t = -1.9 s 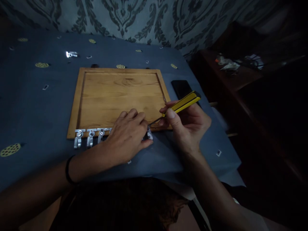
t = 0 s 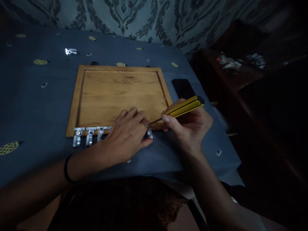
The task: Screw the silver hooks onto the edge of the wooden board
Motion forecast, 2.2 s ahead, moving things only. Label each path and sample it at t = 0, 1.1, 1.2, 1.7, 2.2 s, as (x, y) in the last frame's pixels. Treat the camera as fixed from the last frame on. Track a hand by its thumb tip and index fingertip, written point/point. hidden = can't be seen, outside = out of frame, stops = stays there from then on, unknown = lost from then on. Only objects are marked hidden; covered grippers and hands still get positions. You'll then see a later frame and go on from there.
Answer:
yellow and black screwdriver: (178, 110) (179, 114) (179, 114) (186, 113) (190, 111)
right hand: (155, 115)/(168, 116) (166, 116)/(163, 115) (163, 116)/(162, 116) (174, 110)/(169, 113) (179, 108)/(171, 110)

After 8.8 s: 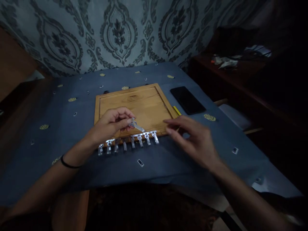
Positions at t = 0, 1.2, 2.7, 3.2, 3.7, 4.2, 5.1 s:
silver hook: (137, 126) (173, 131) (163, 135) (164, 136) stops
left hand: (136, 122)/(135, 119) (131, 220)/(147, 216) (159, 128)/(160, 132) (157, 128)/(157, 133) (155, 127)/(154, 130) stops
right hand: (167, 127)/(164, 122) (173, 137)/(174, 140) (166, 139)/(164, 144) (166, 140)/(164, 143) (165, 140)/(165, 145) (164, 141)/(165, 144) (182, 134)/(181, 132)

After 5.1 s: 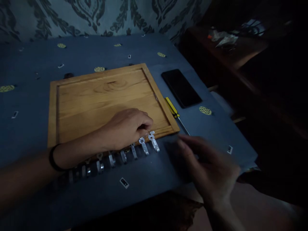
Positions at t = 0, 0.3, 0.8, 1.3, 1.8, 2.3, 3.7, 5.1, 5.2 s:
yellow and black screwdriver: (177, 115) (175, 114) (184, 114) (231, 147) (209, 138) (208, 139) (205, 140) (191, 138) (190, 138)
left hand: (142, 129)/(139, 136) (141, 129)/(138, 134) (141, 129)/(137, 133) (141, 130)/(140, 135) (142, 129)/(141, 136) (143, 129)/(141, 136) (5, 101)/(9, 103) (43, 80)/(37, 76) (43, 80)/(37, 75)
right hand: (177, 140)/(175, 135) (178, 123)/(177, 112) (188, 129)/(184, 116) (185, 127)/(172, 129) (171, 131)/(169, 136) (169, 133)/(169, 139) (203, 176)/(203, 174) unknown

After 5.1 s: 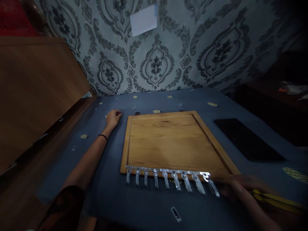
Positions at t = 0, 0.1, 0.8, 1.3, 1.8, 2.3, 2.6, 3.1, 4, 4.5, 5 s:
yellow and black screwdriver: (267, 198) (265, 197) (288, 208) (293, 213) (293, 214) (293, 214) (293, 214) (294, 213) (291, 212) (305, 216) (271, 172)
left hand: (122, 113)/(119, 110) (122, 113)/(120, 110) (143, 119)/(142, 121) (207, 170)/(199, 172) (207, 171)/(199, 173) (213, 176)/(201, 174) (211, 166)/(200, 171) (217, 205)/(201, 177) (215, 196)/(198, 177) (216, 197)/(200, 180) (215, 196)/(201, 179)

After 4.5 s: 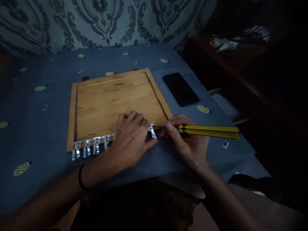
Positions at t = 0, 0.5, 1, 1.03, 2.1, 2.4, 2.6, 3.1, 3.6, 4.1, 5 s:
yellow and black screwdriver: (197, 130) (186, 106) (182, 107) (182, 107) (176, 106) (175, 109) (174, 107) (169, 103) (166, 101) (182, 98) (170, 108)
right hand: (165, 123)/(165, 131) (159, 110)/(160, 121) (156, 112)/(158, 122) (156, 112)/(158, 123) (149, 116)/(154, 102) (177, 96)/(167, 83) (176, 91)/(161, 85) (180, 90)/(171, 78) (165, 88)/(168, 85) (193, 82)/(178, 86) (167, 99)/(169, 100)

